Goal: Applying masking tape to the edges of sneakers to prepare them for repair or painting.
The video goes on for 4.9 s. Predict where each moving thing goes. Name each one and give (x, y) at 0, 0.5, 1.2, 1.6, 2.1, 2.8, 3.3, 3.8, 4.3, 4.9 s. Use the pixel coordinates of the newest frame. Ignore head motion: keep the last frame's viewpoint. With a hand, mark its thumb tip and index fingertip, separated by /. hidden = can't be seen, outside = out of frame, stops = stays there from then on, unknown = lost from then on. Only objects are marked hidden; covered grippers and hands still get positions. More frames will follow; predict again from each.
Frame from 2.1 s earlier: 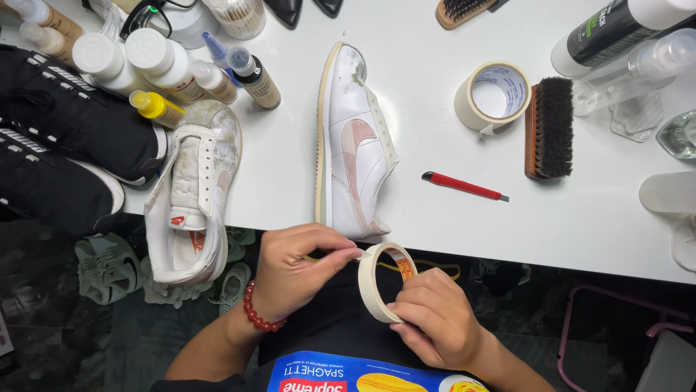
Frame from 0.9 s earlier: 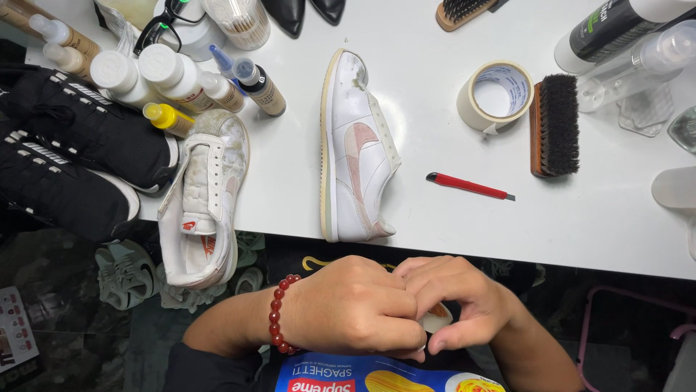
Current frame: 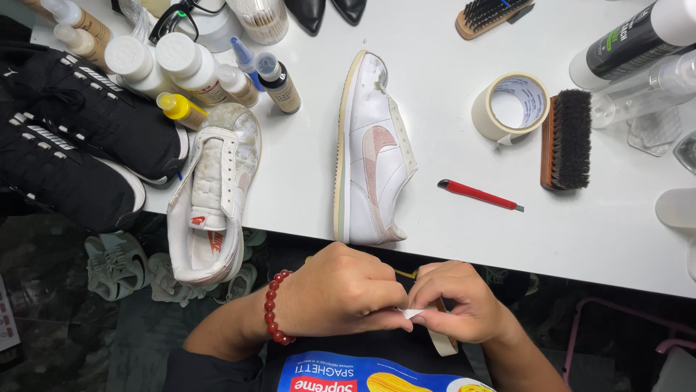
white sneaker with pink swoosh and scuffed toe: (373, 152) (373, 152) (373, 152) (373, 152) (373, 152) (368, 150) (378, 136) (407, 138) (402, 141) (408, 152)
narrow masking tape roll with orange core label: (438, 330) (431, 315) (441, 327) (459, 326) (475, 313) (461, 283) (475, 289) (477, 273) (467, 268) (462, 265)
left hand: (407, 330)/(388, 306) (403, 331)/(388, 312) (393, 312)/(375, 294) (392, 291)/(375, 275) (383, 257)/(385, 235) (352, 80)/(343, 52) (318, 87)/(309, 54) (337, 147)/(305, 105) (331, 157)/(302, 116) (344, 175)/(312, 142)
right hand: (420, 318)/(421, 313) (413, 329)/(412, 317) (414, 326)/(398, 306) (431, 319)/(413, 289) (446, 272)/(437, 279) (448, 229)/(430, 216) (479, 242)/(462, 217) (488, 232)/(485, 200) (462, 228)/(463, 211) (458, 230)/(460, 215)

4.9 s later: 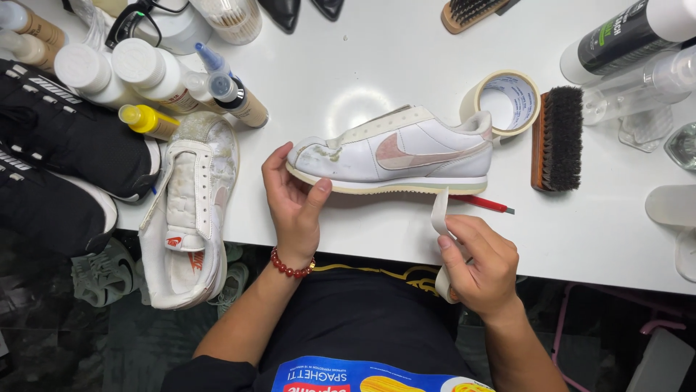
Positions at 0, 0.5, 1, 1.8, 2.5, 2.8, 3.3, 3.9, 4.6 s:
narrow masking tape roll with orange core label: (449, 272) (453, 266) (456, 253) (453, 253) (387, 240) (385, 238) (397, 235) (412, 231) (368, 197)
left hand: (324, 181)/(289, 144) (336, 189)/(303, 147) (340, 189)/(310, 149) (341, 191)/(304, 150) (332, 229)/(333, 229) (341, 229)/(339, 224) (331, 215)/(335, 218) (322, 216)/(329, 214) (285, 172)/(286, 174)
right hand: (444, 235)/(447, 219) (448, 231)/(446, 210) (441, 222)/(435, 211) (427, 230)/(424, 219) (373, 237)/(342, 224) (374, 237)/(346, 224) (381, 235)/(353, 218) (399, 243)/(383, 226) (361, 216)/(335, 194)

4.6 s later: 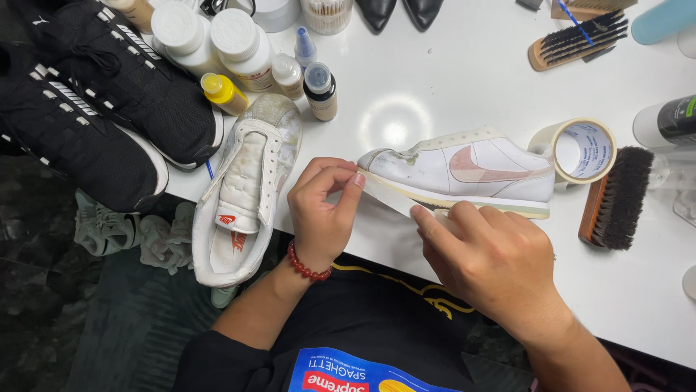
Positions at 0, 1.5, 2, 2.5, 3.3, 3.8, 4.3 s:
white sneaker with pink swoosh and scuffed toe: (459, 174) (495, 181) (495, 191) (503, 195) (507, 201) (512, 189) (517, 181)
narrow masking tape roll with orange core label: (445, 219) (533, 313) (529, 307) (555, 320) (545, 319) (546, 313) (557, 319)
left hand: (360, 175)/(359, 177) (463, 260)/(459, 263) (470, 268)/(465, 261) (476, 274)/(468, 265) (472, 282)/(466, 277) (464, 270)/(462, 264) (493, 264)/(486, 254)
right hand: (434, 236)/(417, 210) (475, 309)/(511, 271) (504, 292)/(526, 281) (515, 312)/(538, 298) (512, 320)/(528, 300) (510, 312)/(525, 291) (525, 306)/(553, 289)

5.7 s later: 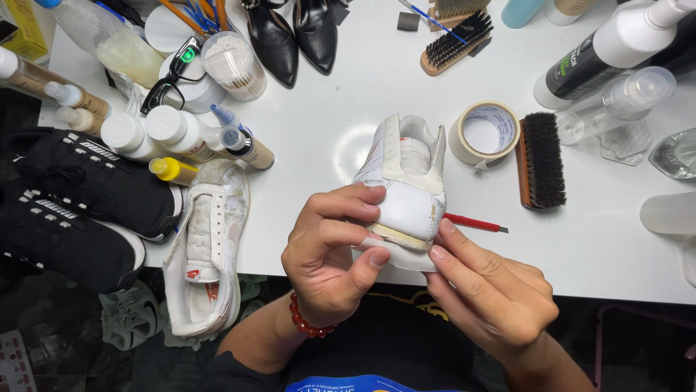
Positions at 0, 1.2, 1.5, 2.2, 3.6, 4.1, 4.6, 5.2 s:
white sneaker with pink swoosh and scuffed toe: (406, 183) (418, 178) (425, 188) (413, 191) (399, 197) stops
narrow masking tape roll with orange core label: (437, 268) (444, 274) (418, 300) (446, 286) hidden hidden hidden hidden
left hand: (385, 248)/(373, 241) (427, 262)/(402, 230) (437, 276)/(416, 248) (404, 286)/(395, 268) (378, 286)/(360, 288) stops
right hand: (427, 261)/(437, 242) (419, 272)/(448, 232) (430, 285)/(452, 253) (436, 282)/(457, 275) (413, 308)/(425, 291) (414, 309)/(426, 289) (412, 315)/(423, 293) (410, 319)/(420, 294)

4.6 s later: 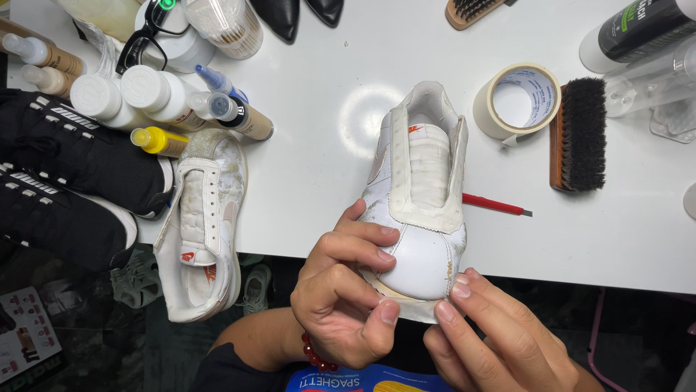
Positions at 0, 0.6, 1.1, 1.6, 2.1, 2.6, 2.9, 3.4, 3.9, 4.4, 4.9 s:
white sneaker with pink swoosh and scuffed toe: (420, 193) (419, 193) (420, 188) (422, 189) (407, 175) (392, 167) (380, 173) (380, 174) (376, 173) (373, 172) (365, 173)
narrow masking tape roll with orange core label: hidden hidden hidden hidden hidden (427, 257) (465, 267) (461, 263) (455, 263) (447, 248) (426, 244)
left hand: (391, 300)/(371, 304) (392, 294)/(373, 304) (387, 287)/(358, 296) (397, 292)/(403, 285) (395, 284)/(395, 280) (368, 275)/(366, 269) (367, 279)/(365, 275) (372, 281)/(370, 287) (372, 279)/(372, 283) (361, 270)/(362, 279) (336, 262)/(351, 274)
right hand: (428, 323)/(442, 304) (425, 327)/(439, 305) (425, 307)/(439, 297) (439, 302)/(452, 287) (427, 277)/(438, 261) (411, 282)/(433, 259) (428, 297)/(412, 283) (424, 293)/(396, 273) (419, 288)/(391, 271) (416, 280)/(381, 259) (404, 275)/(371, 254)

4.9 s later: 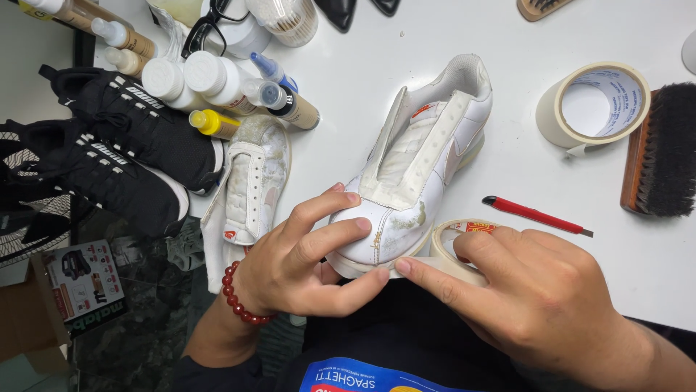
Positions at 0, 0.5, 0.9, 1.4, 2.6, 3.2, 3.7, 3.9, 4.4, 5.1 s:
white sneaker with pink swoosh and scuffed toe: (411, 169) (402, 164) (403, 165) (400, 167) (332, 207) (320, 200) (326, 195) (330, 194) (331, 192) (336, 202)
narrow masking tape roll with orange core label: (470, 254) (464, 249) (456, 249) (441, 254) (403, 266) (384, 266) (387, 264) (382, 263) (381, 262) (410, 247)
left hand: (371, 257)/(384, 272) (361, 248)/(373, 270) (370, 255)/(378, 270) (338, 247)/(373, 265) (317, 278)/(320, 292) (302, 289)/(309, 287) (302, 296)/(296, 288) (309, 299)/(300, 282) (309, 291)/(309, 281) (295, 288)/(298, 273)
right hand: (441, 281)/(407, 256) (450, 277)/(409, 256) (444, 270)/(405, 253) (427, 284)/(398, 257) (415, 295)/(355, 277) (394, 299)/(336, 278) (396, 301)/(341, 279) (385, 299)/(337, 276) (387, 301)/(338, 271) (422, 277)/(365, 256)

